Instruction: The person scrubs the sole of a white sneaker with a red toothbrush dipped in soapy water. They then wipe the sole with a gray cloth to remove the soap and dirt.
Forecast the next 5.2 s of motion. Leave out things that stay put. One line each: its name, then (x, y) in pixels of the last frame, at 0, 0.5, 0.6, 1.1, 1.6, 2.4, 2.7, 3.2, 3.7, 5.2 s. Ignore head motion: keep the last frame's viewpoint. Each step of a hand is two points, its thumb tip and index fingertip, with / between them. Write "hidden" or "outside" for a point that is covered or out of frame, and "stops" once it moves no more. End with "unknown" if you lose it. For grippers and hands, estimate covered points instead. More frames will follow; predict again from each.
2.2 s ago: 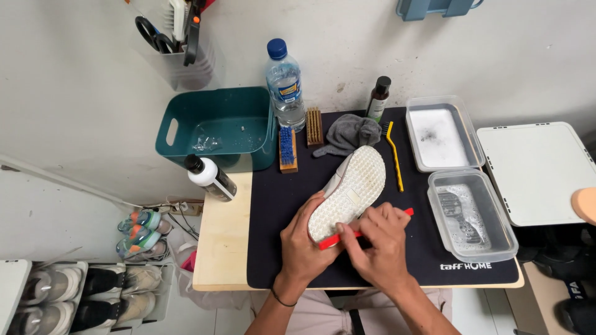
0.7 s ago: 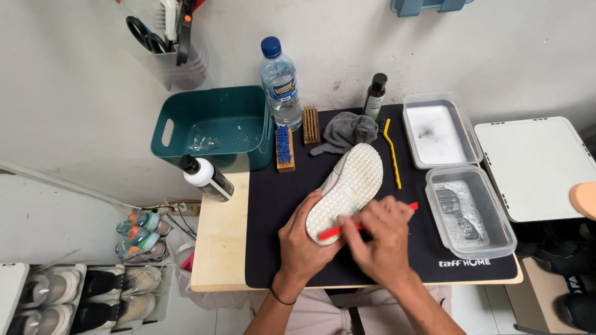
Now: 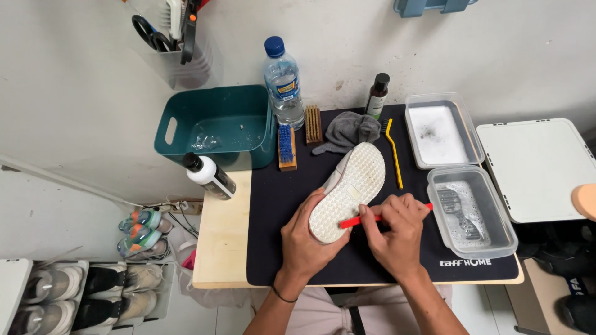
white sneaker: (347, 192) (346, 192) (346, 191) (346, 192) (346, 190) (346, 192) (346, 192) (345, 192) (344, 192) (332, 208)
red toothbrush: (380, 216) (373, 211) (361, 221) (364, 206) (359, 201) (374, 220) (370, 225) (370, 209) (383, 202) (366, 171)
left hand: (348, 228)/(322, 195) (348, 228)/(322, 194) (348, 225)/(321, 195) (344, 228)/(321, 196) (345, 228)/(322, 196) (344, 228)/(323, 196) (348, 228)/(321, 195) (346, 227)/(320, 195) (347, 227)/(319, 194) (307, 202)/(313, 150)
right hand: (362, 205)/(370, 221) (358, 202)/(367, 215) (342, 215)/(352, 227) (345, 199)/(357, 211) (342, 193)/(354, 206) (354, 211)/(363, 226) (349, 216)/(358, 229) (352, 200)/(363, 213) (376, 197)/(377, 190) (369, 178)/(362, 171)

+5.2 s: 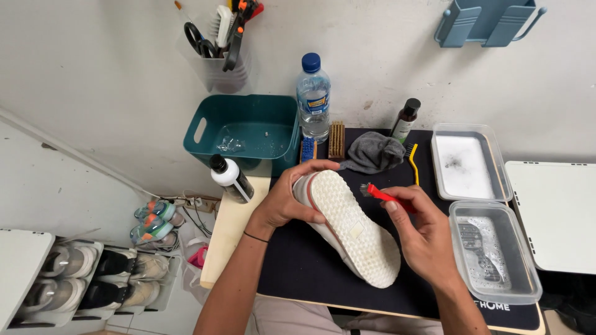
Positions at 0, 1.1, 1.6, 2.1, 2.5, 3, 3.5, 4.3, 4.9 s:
red toothbrush: (400, 203) (419, 166) (424, 168) (466, 161) (471, 171) (452, 166) stops
gray cloth: (374, 152) (374, 152) (374, 152) (374, 152) (374, 152) (374, 152) (382, 158) (352, 166) (377, 166)
left hand: (325, 219)/(337, 168) (341, 145)/(361, 152) (339, 155)/(353, 160) (335, 156)/(350, 162) (335, 156)/(351, 166) (338, 153)/(354, 161) (339, 154)/(350, 160) (334, 158)/(336, 167) (337, 159)/(345, 169)
right hand: (390, 203)/(384, 195) (426, 181)/(421, 179) (428, 183)/(424, 180) (473, 180)/(469, 176) (475, 183)/(477, 181) (405, 149)/(412, 153) (381, 142)/(393, 134) (334, 164)/(337, 164) (372, 156)/(379, 157)

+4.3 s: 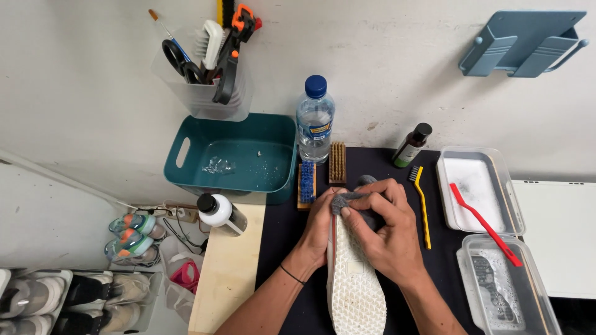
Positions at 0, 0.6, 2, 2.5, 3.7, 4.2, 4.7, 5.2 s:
white sneaker: (352, 270) (357, 269) (358, 277) (356, 275) (355, 278) (354, 283) (360, 277) (359, 279)
gray cloth: (361, 202) (389, 200) (381, 205) (379, 225) (376, 194) (378, 210) (402, 250) (369, 210)
left hand: (340, 192)/(343, 203) (345, 195)/(353, 206) (346, 197)/(345, 210) (345, 191)/(347, 212) (344, 189)/(335, 216) (343, 189)/(334, 217) (343, 189)/(356, 209) (349, 189)/(370, 200)
right hand: (346, 210)/(349, 209) (387, 197)/(394, 198) (367, 221)/(368, 219) (360, 256)/(354, 244) (353, 215)/(348, 211) (350, 247)/(340, 246) (416, 227)/(410, 227) (351, 208)/(347, 202)

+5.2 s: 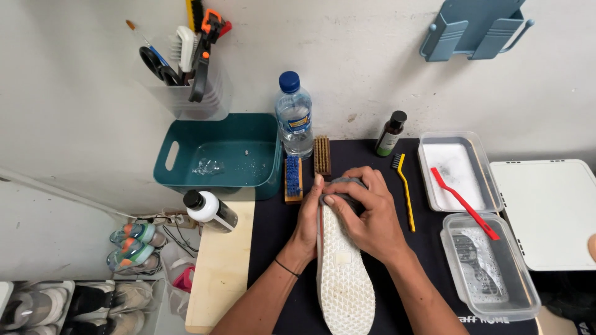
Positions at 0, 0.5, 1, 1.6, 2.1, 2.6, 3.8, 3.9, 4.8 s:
gray cloth: (345, 194) (367, 195) (358, 193) (386, 249) (357, 191) (360, 206) (376, 223) (375, 219) (395, 203)
left hand: (328, 177)/(350, 187) (324, 182)/(342, 195) (320, 180)/(340, 191) (338, 187)/(337, 201) (328, 180)/(324, 205) (325, 180)/(335, 200) (320, 181)/(340, 191) (323, 181)/(342, 190) (262, 216)/(283, 210)
right hand: (327, 193)/(323, 187) (354, 179)/(351, 177) (344, 198)/(339, 191) (371, 221)/(368, 217) (337, 215)/(330, 209) (351, 237)/(338, 237) (379, 207)/(404, 190) (362, 216)/(392, 197) (435, 179)/(420, 160)

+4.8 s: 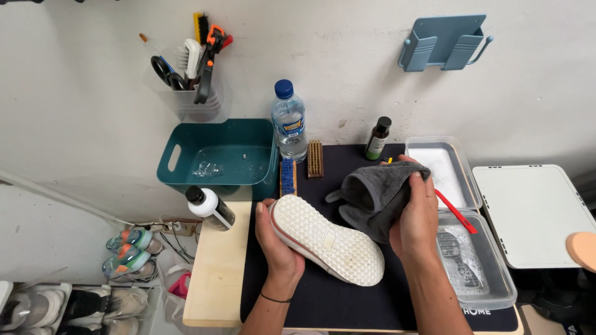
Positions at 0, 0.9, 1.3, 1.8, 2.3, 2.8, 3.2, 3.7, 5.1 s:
white sneaker: (328, 242) (314, 271) (313, 281) (315, 291) (315, 291) (315, 291) (312, 292) (298, 253) (327, 257)
gray cloth: (380, 195) (352, 196) (353, 195) (340, 192) (342, 186) (348, 181) (346, 185) (335, 182) (376, 183)
left hand: (258, 208)/(277, 203) (238, 250)/(267, 236) (264, 264)/(273, 255) (334, 217)/(321, 185) (346, 186)/(328, 163) (316, 165)/(316, 167) (314, 168)/(314, 168) (311, 161)/(313, 158) (308, 148)/(299, 149)
right hand: (415, 173)/(402, 156) (366, 164)/(350, 159) (369, 163)/(357, 161) (345, 169)/(348, 167) (343, 167)/(343, 159) (332, 248)/(343, 247) (305, 271)/(301, 256) (314, 258)/(309, 254) (426, 164)/(427, 165)

